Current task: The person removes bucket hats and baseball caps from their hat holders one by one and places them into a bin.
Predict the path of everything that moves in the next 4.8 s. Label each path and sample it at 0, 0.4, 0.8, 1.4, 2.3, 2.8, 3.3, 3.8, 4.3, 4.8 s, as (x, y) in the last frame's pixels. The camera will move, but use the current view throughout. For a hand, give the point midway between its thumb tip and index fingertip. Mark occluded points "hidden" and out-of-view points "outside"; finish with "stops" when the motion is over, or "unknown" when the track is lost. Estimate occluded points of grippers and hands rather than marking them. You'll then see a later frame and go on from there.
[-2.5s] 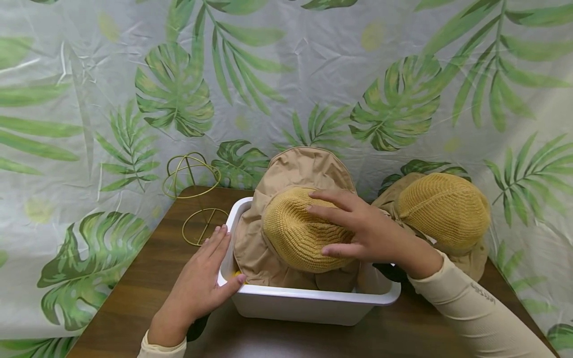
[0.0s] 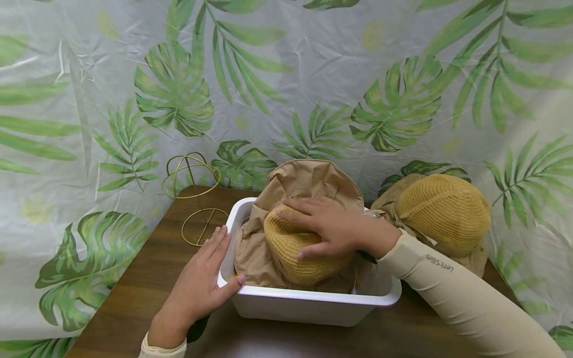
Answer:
yellow knit bucket hat with beige brim: (303, 236) (308, 236) (307, 234) (305, 242) (298, 249) (297, 251) (300, 250) (301, 252) (298, 258) (300, 257)
right hand: (292, 231) (307, 186) (310, 183) (304, 219) (293, 244) (293, 246) (286, 237) (271, 231) (267, 243) (270, 235)

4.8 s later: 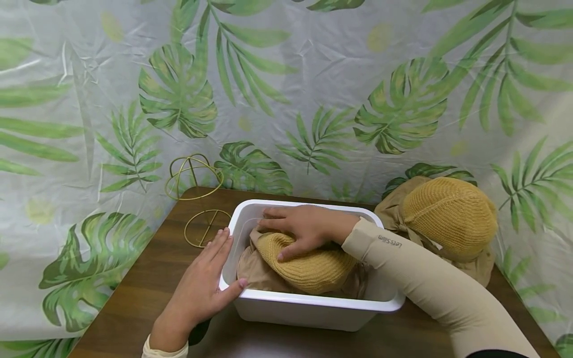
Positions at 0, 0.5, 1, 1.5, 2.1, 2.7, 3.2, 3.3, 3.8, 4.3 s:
right hand: (273, 238) (312, 203) (397, 186) (462, 184) (466, 191) (466, 190) (466, 190) (465, 190) (466, 191) (473, 182)

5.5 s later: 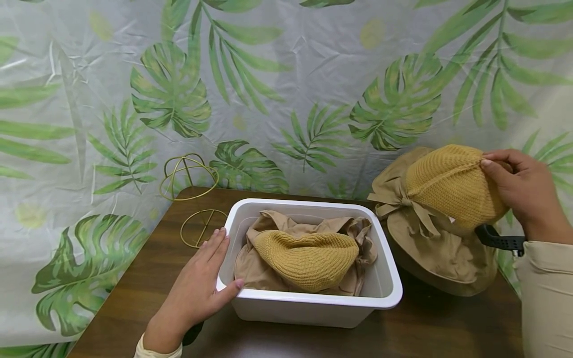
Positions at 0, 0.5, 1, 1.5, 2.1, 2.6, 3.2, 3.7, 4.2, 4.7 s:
yellow knit bucket hat with khaki bow: (441, 203) (433, 189) (417, 174) (377, 173) (329, 191) (312, 209) (301, 228) (299, 235) (298, 242) (297, 244)
right hand: (480, 158) (479, 139) (463, 123) (426, 121) (370, 139) (339, 163) (319, 200) (306, 212) (291, 231) (288, 238)

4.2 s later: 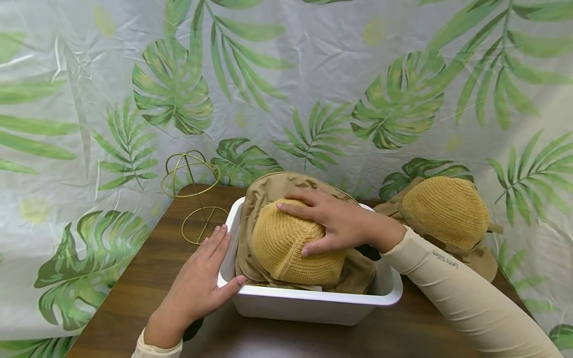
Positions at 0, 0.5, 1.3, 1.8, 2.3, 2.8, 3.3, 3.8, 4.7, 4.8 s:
yellow knit bucket hat with khaki bow: (300, 239) (299, 241) (298, 245) (297, 246) (298, 246) (299, 246) (298, 245) (299, 246) (297, 251) (297, 252)
right hand: (293, 228) (290, 235) (286, 253) (284, 255) unknown

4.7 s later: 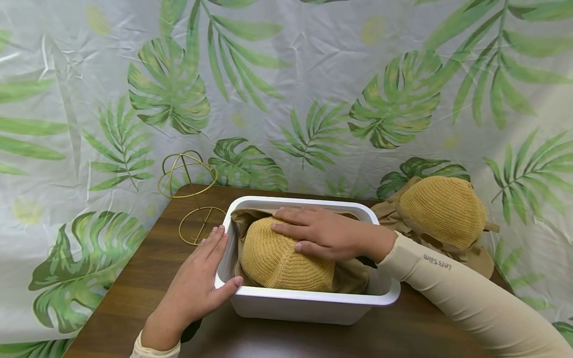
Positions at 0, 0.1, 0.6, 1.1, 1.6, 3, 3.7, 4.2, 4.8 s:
right hand: (288, 234) (287, 239) (281, 256) (282, 254) (283, 257) (365, 194) (446, 180) (458, 177) (454, 178)

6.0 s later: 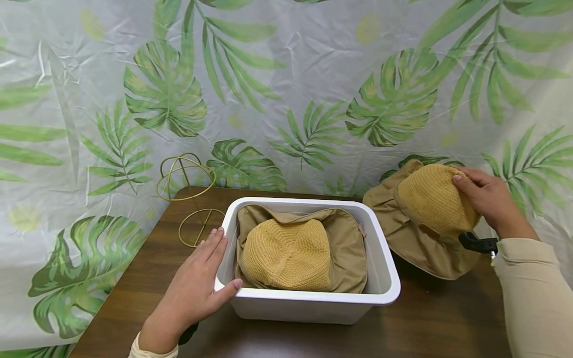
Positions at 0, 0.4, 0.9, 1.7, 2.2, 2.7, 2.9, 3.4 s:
yellow knit bucket hat with khaki brim: (430, 214) (432, 211) (438, 210) (447, 205) (446, 195) (449, 185) (448, 178) (427, 169)
right hand: (454, 172) (460, 169) (468, 166) (479, 154) (485, 141) (492, 127) (492, 121) (475, 105)

